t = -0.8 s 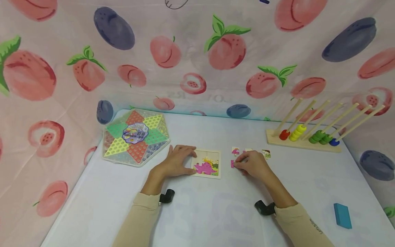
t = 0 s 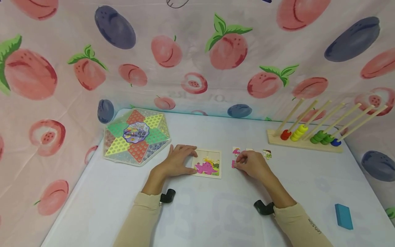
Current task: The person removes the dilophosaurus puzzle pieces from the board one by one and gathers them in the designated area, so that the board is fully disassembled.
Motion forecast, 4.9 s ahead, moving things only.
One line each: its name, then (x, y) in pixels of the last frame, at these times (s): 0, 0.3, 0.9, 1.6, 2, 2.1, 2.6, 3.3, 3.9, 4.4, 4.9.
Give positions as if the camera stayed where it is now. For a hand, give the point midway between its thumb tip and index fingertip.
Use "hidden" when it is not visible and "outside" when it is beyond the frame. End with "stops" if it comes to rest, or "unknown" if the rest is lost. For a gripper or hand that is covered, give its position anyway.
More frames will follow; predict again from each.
right hand: (237, 164) (236, 163) (223, 157) (210, 162) stops

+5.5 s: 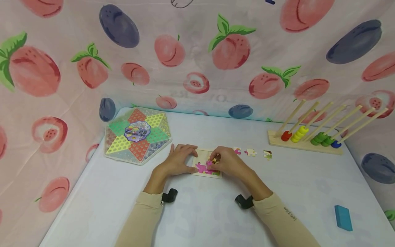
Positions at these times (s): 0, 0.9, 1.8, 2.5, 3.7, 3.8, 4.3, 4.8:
pink and yellow cross-shaped puzzle piece: (212, 163) (234, 159) (250, 167) stops
right hand: (210, 164) (230, 161) (249, 167) (252, 167) (253, 166) (254, 166) (246, 150) (228, 149)

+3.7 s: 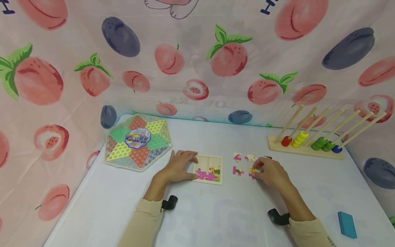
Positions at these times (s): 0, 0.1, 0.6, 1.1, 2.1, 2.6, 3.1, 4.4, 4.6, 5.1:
yellow and green edge puzzle piece: (216, 170) (216, 170) (216, 170) (216, 170) (216, 170) (216, 170) (216, 170) (217, 168) (219, 165) (240, 158)
right hand: (254, 172) (254, 171) (246, 155) (228, 154) (213, 174) (213, 174) (213, 174) (214, 172) (215, 169) (235, 160)

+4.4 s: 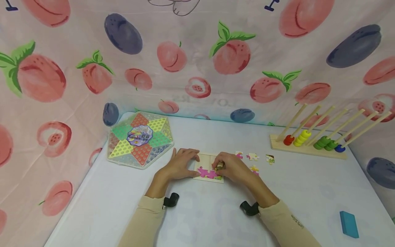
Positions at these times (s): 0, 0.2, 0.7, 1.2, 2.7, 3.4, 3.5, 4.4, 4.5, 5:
yellow and green edge puzzle piece: (219, 167) (221, 163) (242, 156) (262, 161) (268, 172) stops
right hand: (215, 171) (217, 167) (237, 158) (258, 162) (269, 174) (271, 174) (271, 173) (271, 171) (270, 171) (241, 161)

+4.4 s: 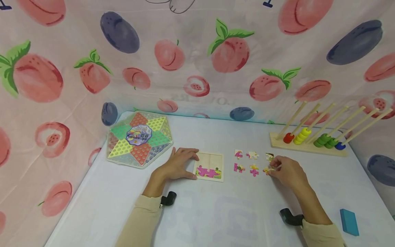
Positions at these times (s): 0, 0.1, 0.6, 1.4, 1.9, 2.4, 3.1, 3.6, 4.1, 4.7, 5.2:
pink and green corner puzzle piece: (202, 172) (202, 172) (202, 172) (202, 172) (201, 171) (201, 172) (202, 172) (202, 172) (202, 171) (208, 166) (231, 158)
right hand: (271, 170) (269, 170) (241, 160) (205, 168) (202, 170) (201, 171) (201, 171) (202, 170) (202, 171) (209, 164) (229, 158)

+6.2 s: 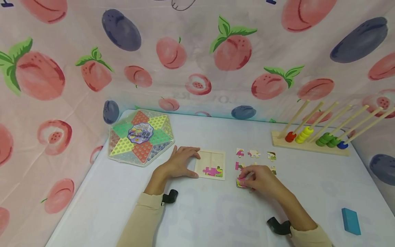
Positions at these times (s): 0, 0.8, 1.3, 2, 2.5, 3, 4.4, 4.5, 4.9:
right hand: (241, 181) (242, 182) (241, 182) (221, 167) (210, 169) (210, 172) stops

